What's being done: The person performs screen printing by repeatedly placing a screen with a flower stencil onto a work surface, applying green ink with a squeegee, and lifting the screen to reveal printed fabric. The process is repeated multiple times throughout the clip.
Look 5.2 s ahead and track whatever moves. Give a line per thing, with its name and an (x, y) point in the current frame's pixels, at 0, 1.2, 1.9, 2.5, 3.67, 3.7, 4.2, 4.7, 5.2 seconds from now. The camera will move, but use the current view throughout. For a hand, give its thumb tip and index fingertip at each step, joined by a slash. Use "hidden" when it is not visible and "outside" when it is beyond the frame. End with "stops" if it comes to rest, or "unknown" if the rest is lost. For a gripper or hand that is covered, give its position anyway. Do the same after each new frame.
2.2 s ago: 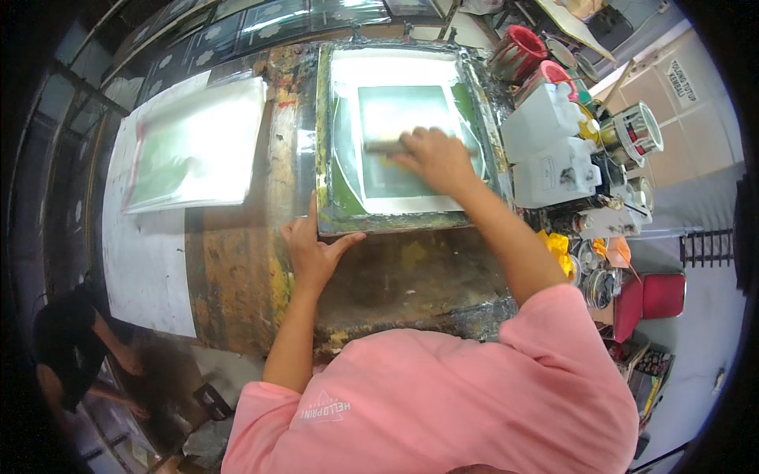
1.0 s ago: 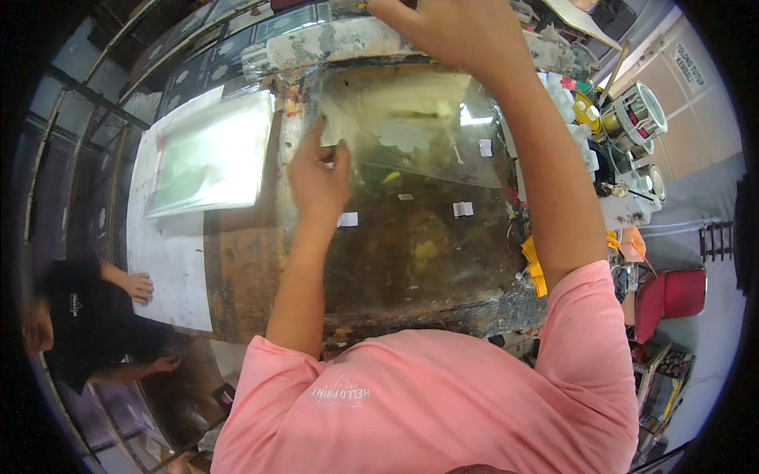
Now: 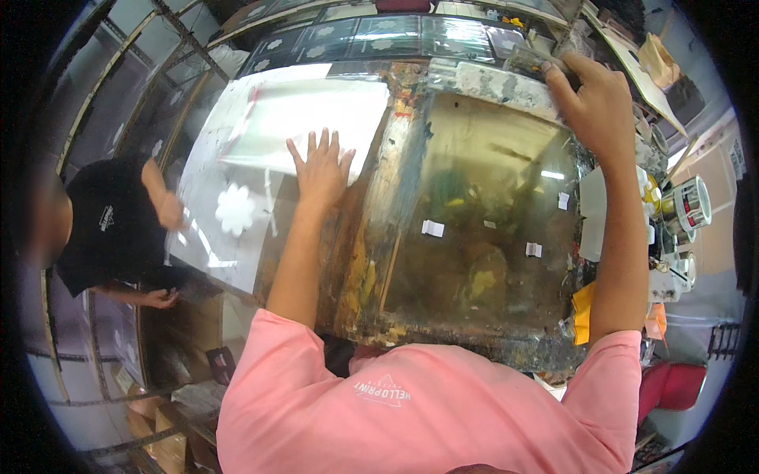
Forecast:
screen printing frame: (516, 81) (547, 97) (537, 98) (502, 177) (505, 182) (508, 181) (546, 136) (553, 91) (540, 89)
wooden squeegee: (548, 69) hidden hidden (497, 242) (506, 235) (507, 234) (560, 109) (565, 64) (567, 67)
clear plastic sheet: (302, 128) (488, 180) (494, 193) hidden hidden hidden (519, 201) (532, 187) (318, 147)
left hand: (348, 151)/(332, 133) (534, 283)/(527, 221) (531, 240)/(511, 188) (443, 258)/(411, 205) (444, 254)/(408, 204) (445, 252)/(408, 202) (447, 232)/(409, 182) (473, 181)/(453, 149) (252, 175)/(233, 153)
right hand: (546, 68)/(562, 62) (548, 54)/(560, 72) (547, 71)/(565, 81) (483, 252)/(493, 238) (490, 234)/(505, 220) (491, 238)/(506, 222) (540, 101)/(557, 98) (554, 57)/(573, 73) (549, 70)/(563, 53)

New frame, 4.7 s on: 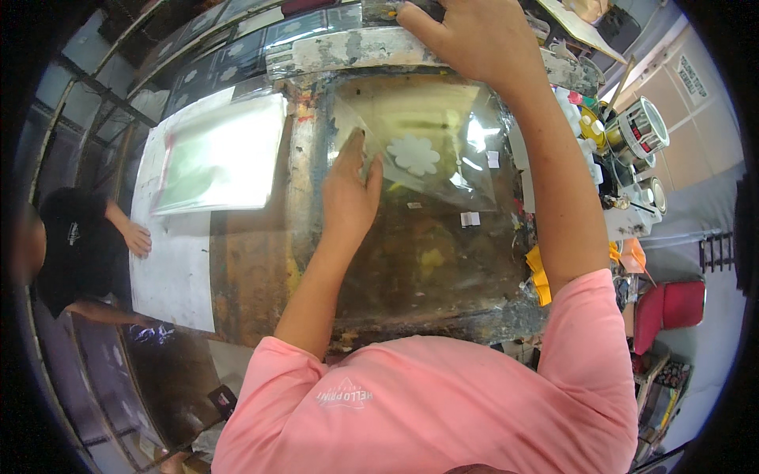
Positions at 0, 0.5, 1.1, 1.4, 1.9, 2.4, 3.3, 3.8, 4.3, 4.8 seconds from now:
screen printing frame: (421, 45) (412, 48) (404, 48) (398, 46) (426, 53) (420, 47) (417, 142) stops
wooden squeegee: (427, 12) (436, 15) (426, 13) (423, 14) hidden hidden (433, 169) (424, 169) (415, 93) (431, 198)
clear plastic sheet: (413, 154) (211, 180) (149, 348) (149, 348) (149, 348) (149, 348) hidden hidden hidden hidden
clear plastic sheet: hidden hidden (211, 160) (213, 159) (377, 152) (401, 161) hidden hidden hidden hidden
left hand: (379, 161)/(353, 135) (183, 215)/(163, 200) (262, 176)/(245, 159) (246, 164)/(244, 167) (461, 224)/(432, 171) (486, 252)/(463, 192) (378, 218)/(338, 180) (380, 249)/(338, 206) (378, 247)/(330, 202) (374, 220)/(324, 184)
right hand: (408, 9)/(443, 18) (411, 25)/(432, 2) (419, 21)/(435, 4) (413, 22)/(432, 0) (403, 17)/(437, 22) (400, 3)/(441, 17) (415, 182)/(422, 164) (403, 183)/(410, 167) (387, 100)/(396, 91) (412, 210)/(428, 185)

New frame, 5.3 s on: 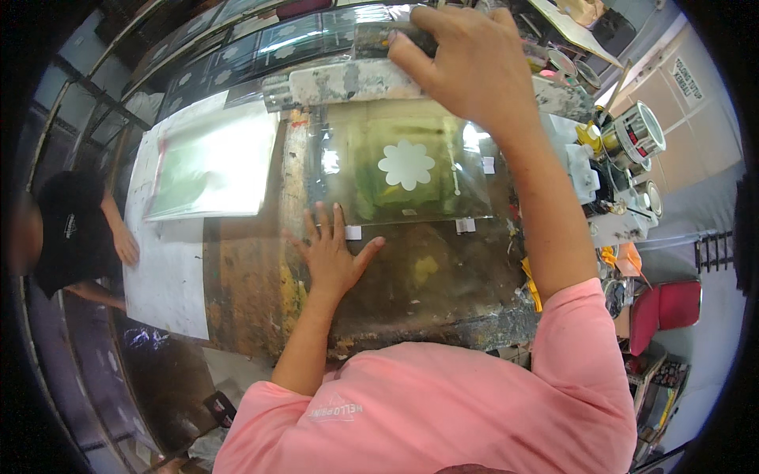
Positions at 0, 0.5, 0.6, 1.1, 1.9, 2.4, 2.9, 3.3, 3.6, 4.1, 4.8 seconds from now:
screen printing frame: (421, 77) (412, 54) (409, 49) (393, 66) (414, 56) (418, 59) (414, 59) (411, 118) (412, 154) stops
wooden squeegee: (421, 39) (421, 21) (420, 19) (424, 33) (432, 18) (432, 47) (431, 76) (430, 97) (422, 220) (412, 119) (424, 204)
clear plastic sheet: (403, 166) (382, 148) (340, 156) (198, 187) (143, 346) (143, 346) (143, 346) hidden hidden hidden hidden
clear plastic sheet: hidden hidden hidden hidden (280, 171) (397, 168) (398, 171) (396, 191) hidden hidden hidden
left hand: (374, 238)/(328, 206) (310, 167)/(291, 141) (258, 185)/(235, 160) (174, 208)/(146, 201) (347, 175)/(334, 179) (475, 259)/(453, 195) (478, 257)/(458, 198) (352, 180)/(323, 151) (370, 249)/(328, 210) (373, 257)/(330, 212) (371, 244)/(323, 204)
right hand: (396, 42)/(424, 30) (399, 23)/(428, 16) (399, 23)/(422, 7) (411, 39)/(433, 24) (397, 27)/(422, 4) (394, 16)/(430, 25) (393, 15)/(432, 23) (398, 104)/(424, 54) (405, 234)/(414, 218) (387, 129)/(396, 116) (407, 213)/(425, 197)

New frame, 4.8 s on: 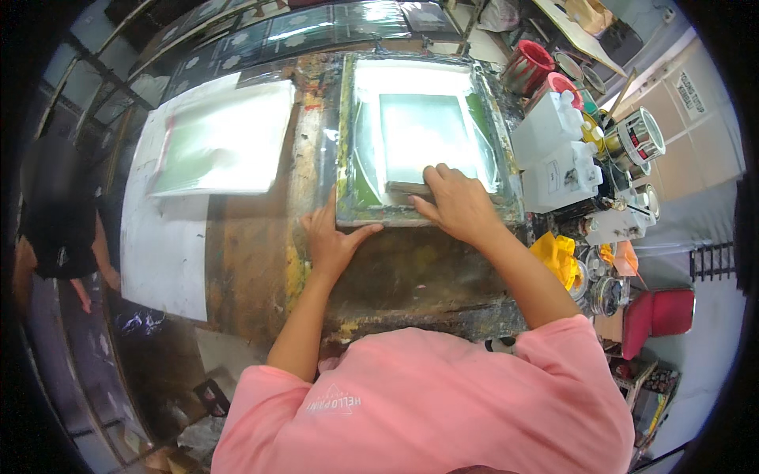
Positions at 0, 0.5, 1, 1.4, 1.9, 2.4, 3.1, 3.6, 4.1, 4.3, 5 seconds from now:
screen printing frame: (425, 140) (423, 86) (424, 35) (422, 52) (419, 50) (422, 56) (448, 53) (440, 46) (440, 60) (426, 118) (420, 140)
wooden squeegee: (434, 191) (449, 57) (447, 6) (449, 23) (446, 23) (448, 29) hidden hidden hidden (447, 122) (428, 132)
clear plastic sheet: hidden (406, 158) (414, 138) (242, 177) (112, 298) (112, 298) (112, 298) hidden hidden hidden hidden
clear plastic sheet: hidden hidden hidden hidden hidden (222, 141) (402, 148) (418, 153) (411, 206) stops
left hand: (378, 229)/(333, 186) (390, 211)/(338, 167) (379, 154)/(354, 130) (191, 198)/(174, 183) (242, 176)/(228, 153) (254, 165)/(248, 165) (465, 240)/(443, 180) (479, 253)/(460, 200) (435, 190)/(401, 151) (378, 174)/(327, 133) (380, 241)/(339, 197)
right hand: (417, 198)/(434, 184) (433, 58)/(456, 54) (432, 6)/(455, 7) (432, 23)/(455, 21) (435, 22)/(458, 17) (428, 28)/(449, 18) (428, 18)/(457, 29) outside/(454, 10) (432, 22)/(458, 27) (417, 128)/(442, 111) (405, 141)/(412, 131)

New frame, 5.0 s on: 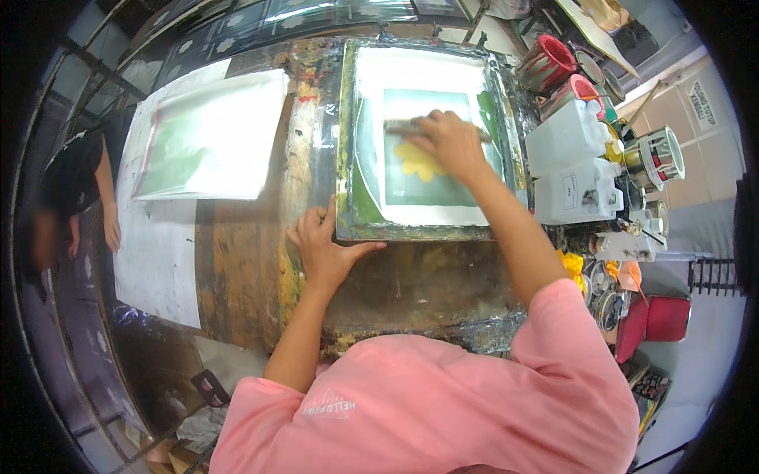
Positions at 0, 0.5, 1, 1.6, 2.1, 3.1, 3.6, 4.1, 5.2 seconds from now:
screen printing frame: (427, 140) (428, 138) (432, 125) (437, 47) (434, 47) (438, 46) (472, 40) (469, 45) (452, 65)
wooden squeegee: (436, 130) (434, 95) (457, 176) (477, 19) (467, 14) (475, 12) (493, 12) hidden hidden
clear plastic sheet: (421, 246) (421, 246) (421, 246) (409, 167) (278, 192) (82, 307) (82, 307) (82, 307) hidden
clear plastic sheet: hidden hidden hidden hidden hidden (201, 146) (303, 154) (396, 150) (415, 171)
left hand: (380, 249)/(337, 200) (381, 246)/(333, 193) (384, 202)/(326, 164) (401, 210)/(353, 173) (253, 157)/(240, 134) (242, 160)/(234, 151) (404, 191)/(380, 164) (497, 260)/(483, 191) (487, 262)/(469, 200)
right hand: (410, 140)/(419, 128) (412, 106)/(420, 95) (443, 186)/(464, 171) (464, 15)/(492, 21) (469, 10)/(492, 8) (458, 13)/(488, 11) (461, 2)/(492, 20) outside/(492, 9) outside/(491, 2)

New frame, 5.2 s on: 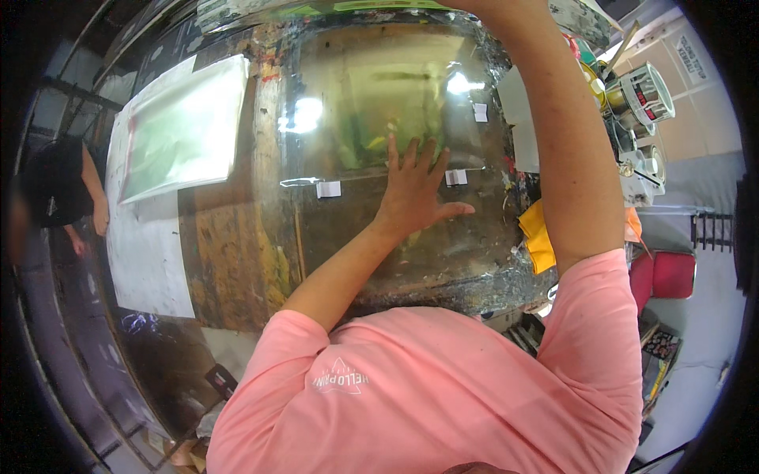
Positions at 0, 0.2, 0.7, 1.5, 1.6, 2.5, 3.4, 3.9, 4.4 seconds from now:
screen printing frame: (379, 6) (370, 0) (399, 89) (392, 96) (391, 94) (407, 71) outside outside outside
wooden squeegee: hidden hidden (413, 135) (396, 56) (393, 44) (415, 66) outside outside outside
clear plastic sheet: (379, 124) (379, 118) hidden hidden hidden (382, 147) (371, 100) (188, 151) (112, 175)
left hand: (471, 213)/(444, 150) (467, 203)/(444, 143) (348, 175)/(307, 144) (355, 209)/(304, 162) (356, 208)/(302, 160) (317, 130)/(261, 102) (290, 114)/(266, 90) (135, 179)/(116, 174) (220, 146)/(206, 131)
right hand: outside outside (390, 139)/(403, 119) (371, 67)/(383, 56) (370, 51)/(384, 44) (381, 78)/(410, 58) outside outside outside

